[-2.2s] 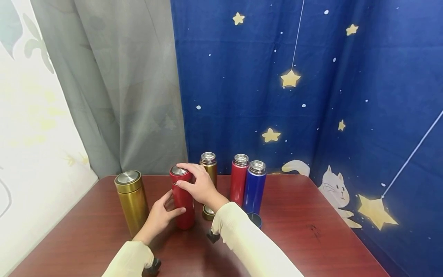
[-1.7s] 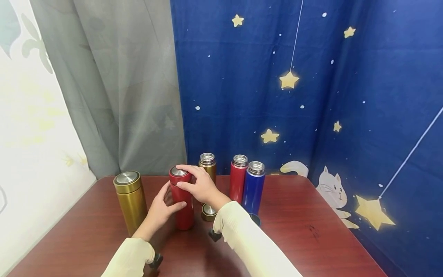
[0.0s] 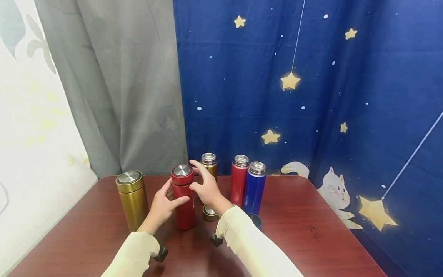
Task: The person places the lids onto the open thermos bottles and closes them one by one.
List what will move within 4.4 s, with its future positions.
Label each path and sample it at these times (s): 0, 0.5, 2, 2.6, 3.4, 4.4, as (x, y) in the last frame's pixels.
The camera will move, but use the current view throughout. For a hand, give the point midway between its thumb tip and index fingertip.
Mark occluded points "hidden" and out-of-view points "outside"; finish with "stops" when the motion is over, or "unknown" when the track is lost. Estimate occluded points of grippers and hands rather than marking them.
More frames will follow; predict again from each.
right hand: (186, 173) (183, 172) (180, 173) (177, 175) stops

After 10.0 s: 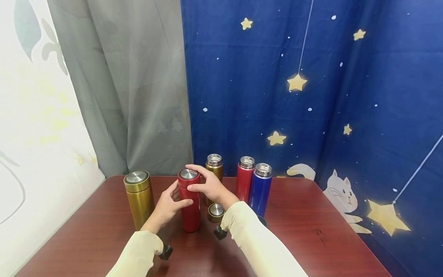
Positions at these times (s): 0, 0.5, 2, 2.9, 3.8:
right hand: (183, 177) (180, 176) (179, 177) (182, 175) (200, 188)

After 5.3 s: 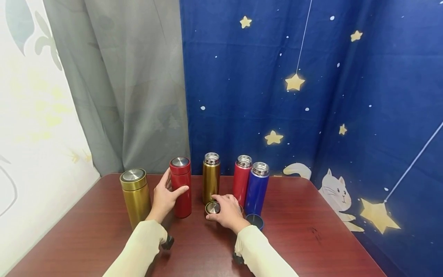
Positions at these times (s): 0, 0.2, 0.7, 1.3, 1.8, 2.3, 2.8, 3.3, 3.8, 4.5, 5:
gold lid with steel top: (213, 209) (212, 209) (212, 210) (215, 210) (217, 208) (220, 205) (225, 203) (227, 203) (228, 204) (228, 201) (226, 197)
left hand: (175, 176) (175, 175) (174, 175) (173, 180) (184, 187) (197, 189) (201, 188) (203, 184) (206, 176) stops
right hand: (205, 207) (204, 209) (206, 211) (208, 210) (209, 207) (212, 204) (217, 202) (220, 201) (222, 201) (222, 198) (221, 194)

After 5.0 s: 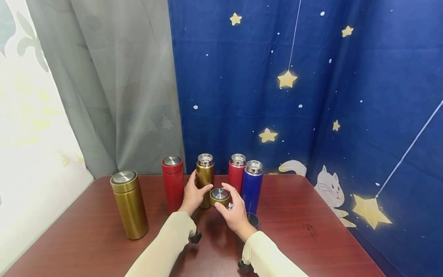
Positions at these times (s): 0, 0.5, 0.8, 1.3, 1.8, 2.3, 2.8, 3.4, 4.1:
gold thermos bottle: (206, 182) (206, 183) (205, 185) (205, 187) (205, 190) (205, 192) (206, 194) (206, 196) (207, 198)
gold lid with steel top: (219, 197) (220, 191) (220, 188) (221, 186) (223, 182) (224, 176) (223, 171) (214, 168) (207, 168)
left hand: (200, 177) (200, 179) (200, 180) (201, 182) (200, 184) (200, 187) (201, 190) (203, 193) (203, 193)
right hand: (215, 194) (215, 189) (216, 186) (217, 184) (220, 180) (221, 174) (219, 169) (210, 167) (201, 169)

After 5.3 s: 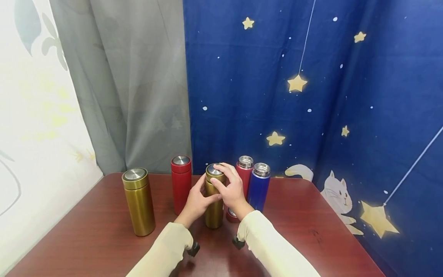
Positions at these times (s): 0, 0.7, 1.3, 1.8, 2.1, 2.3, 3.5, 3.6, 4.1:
right hand: (209, 174) (205, 173) (209, 172) (206, 173) (205, 172) (209, 172) (212, 173) (214, 172) (224, 173)

